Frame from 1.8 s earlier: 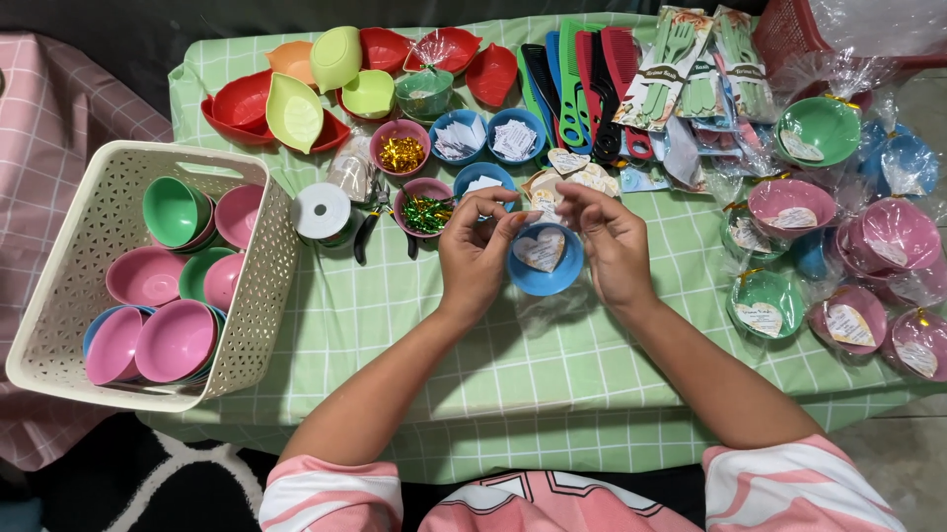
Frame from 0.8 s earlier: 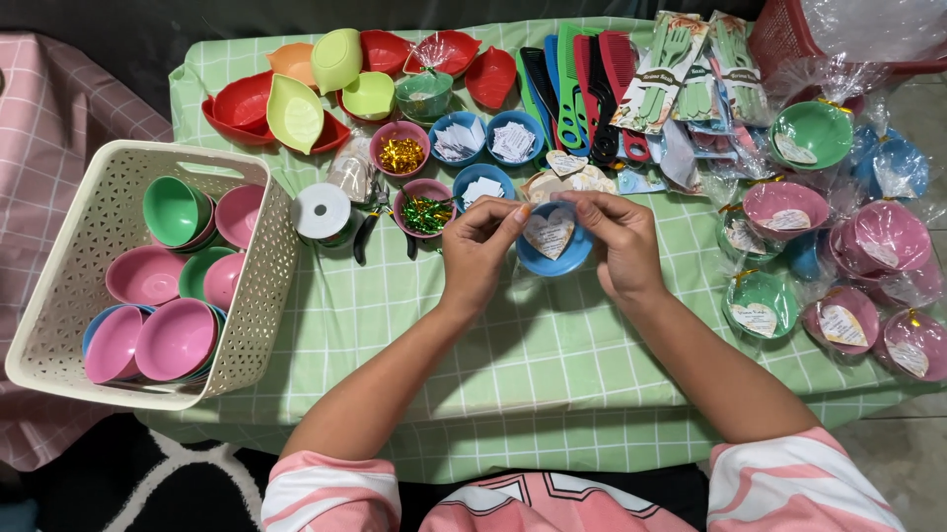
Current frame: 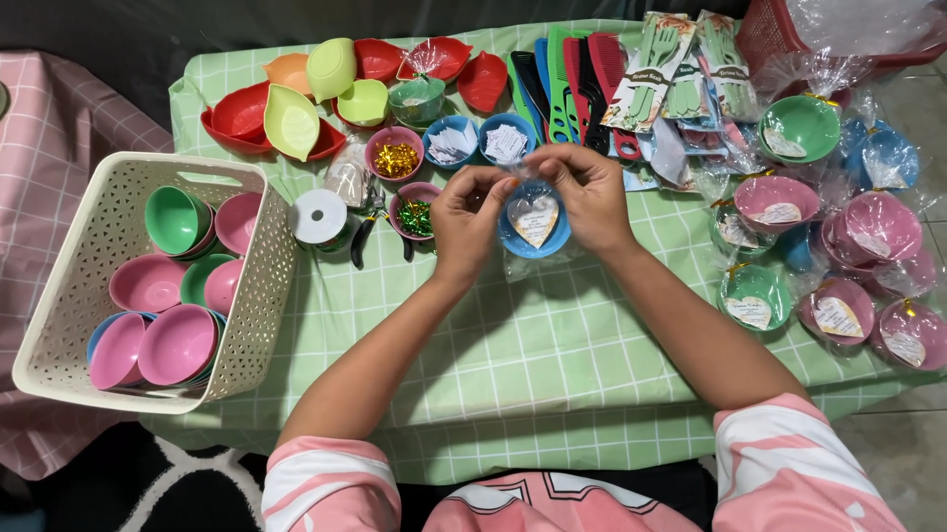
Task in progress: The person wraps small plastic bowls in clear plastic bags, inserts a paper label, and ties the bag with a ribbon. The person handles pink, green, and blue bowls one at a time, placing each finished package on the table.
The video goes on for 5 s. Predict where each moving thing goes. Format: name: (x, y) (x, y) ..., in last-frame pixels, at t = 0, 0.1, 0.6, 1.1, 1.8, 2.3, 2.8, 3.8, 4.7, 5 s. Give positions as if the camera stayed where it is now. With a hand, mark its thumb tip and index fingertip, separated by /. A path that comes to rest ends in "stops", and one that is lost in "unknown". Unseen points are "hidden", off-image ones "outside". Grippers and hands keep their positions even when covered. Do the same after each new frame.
blue bowl with heart label in clear plastic bag: (533, 222) (532, 231) (535, 233) (514, 228) (510, 242) (525, 246) (526, 245) (519, 251) (523, 258) (528, 261)
left hand: (512, 176)/(510, 177) (514, 181)/(511, 183) (525, 197)/(525, 197) (484, 182)/(492, 189) (483, 168)/(449, 124) (523, 200)/(518, 198) (528, 200)/(523, 191) (513, 192)/(508, 181) (511, 198)/(513, 194) (514, 200)/(515, 189)
right hand: (540, 157)/(529, 161) (536, 165)/(527, 171) (557, 157)/(548, 151) (515, 208)/(510, 183) (509, 224)/(505, 204) (536, 183)/(511, 193) (541, 178)/(516, 199) (520, 204)/(516, 214) (512, 217)/(515, 220) (512, 219)/(512, 227)

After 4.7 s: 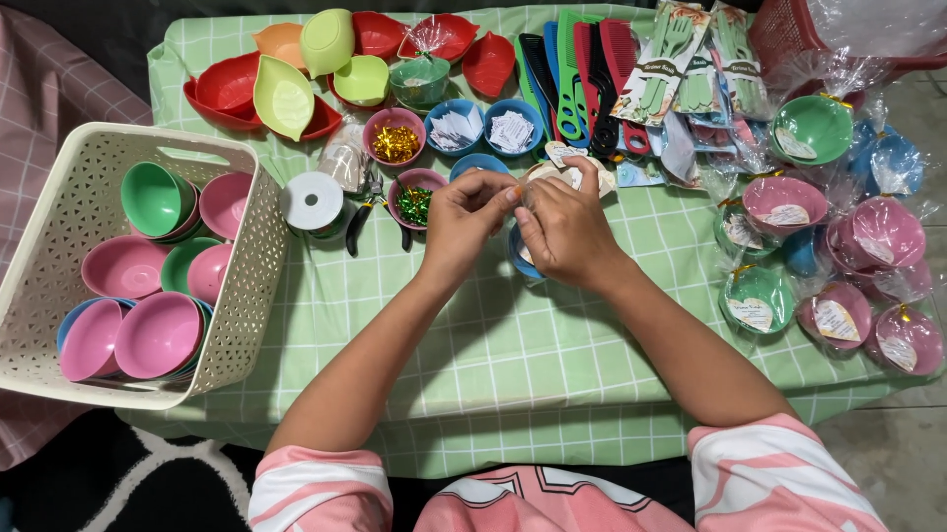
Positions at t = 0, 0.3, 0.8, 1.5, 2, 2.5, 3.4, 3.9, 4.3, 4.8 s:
blue bowl with heart label in clear plastic bag: (528, 251) (534, 254) (515, 249) (527, 244) (521, 241) (521, 254) (592, 192) (595, 193) (590, 197) (585, 202)
left hand: (518, 187)/(520, 183) (523, 190)/(524, 178) (509, 178)/(502, 188) (524, 195)/(521, 183) (527, 200)/(525, 178) (528, 189)/(527, 182) (424, 193)/(423, 197) (429, 242)/(439, 244) (410, 188)/(417, 186) (427, 203)/(431, 205)
right hand: (520, 207)/(521, 210) (519, 210)/(518, 218) (503, 227)/(518, 215) (537, 196)/(541, 217) (514, 205)/(527, 210) (519, 208)/(521, 218) (618, 134)/(581, 160) (624, 135)/(586, 161) (614, 139)/(580, 166) (608, 144)/(574, 171)

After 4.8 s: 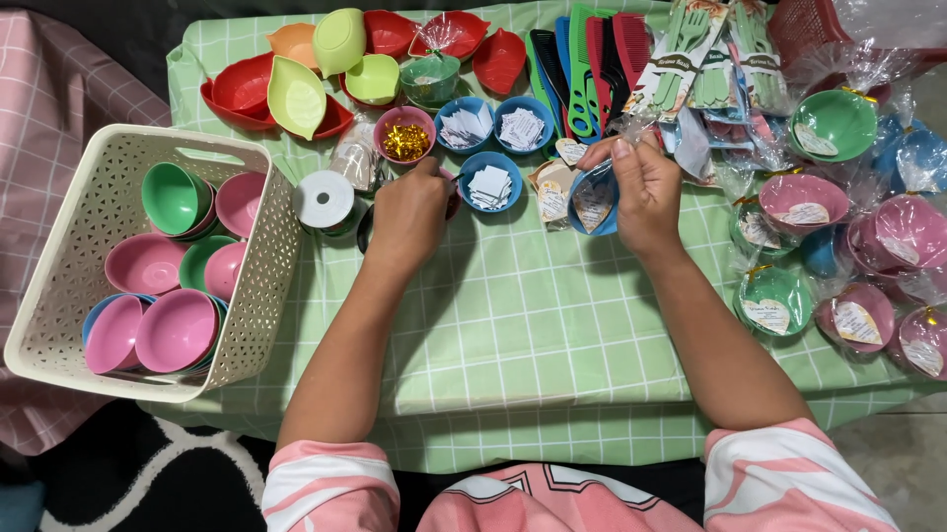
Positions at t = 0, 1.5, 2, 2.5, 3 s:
blue bowl with heart label in clear plastic bag: (595, 199) (543, 244) (547, 243) (537, 231) (540, 238)
left hand: (437, 200)/(441, 202) (527, 199)/(548, 193) (545, 209)/(560, 205) (533, 192)/(545, 182) (534, 203)/(542, 187)
right hand: (618, 141)/(584, 168) (544, 188)/(517, 165) (549, 187)/(512, 168) (565, 181)/(548, 140) (553, 182)/(551, 181)

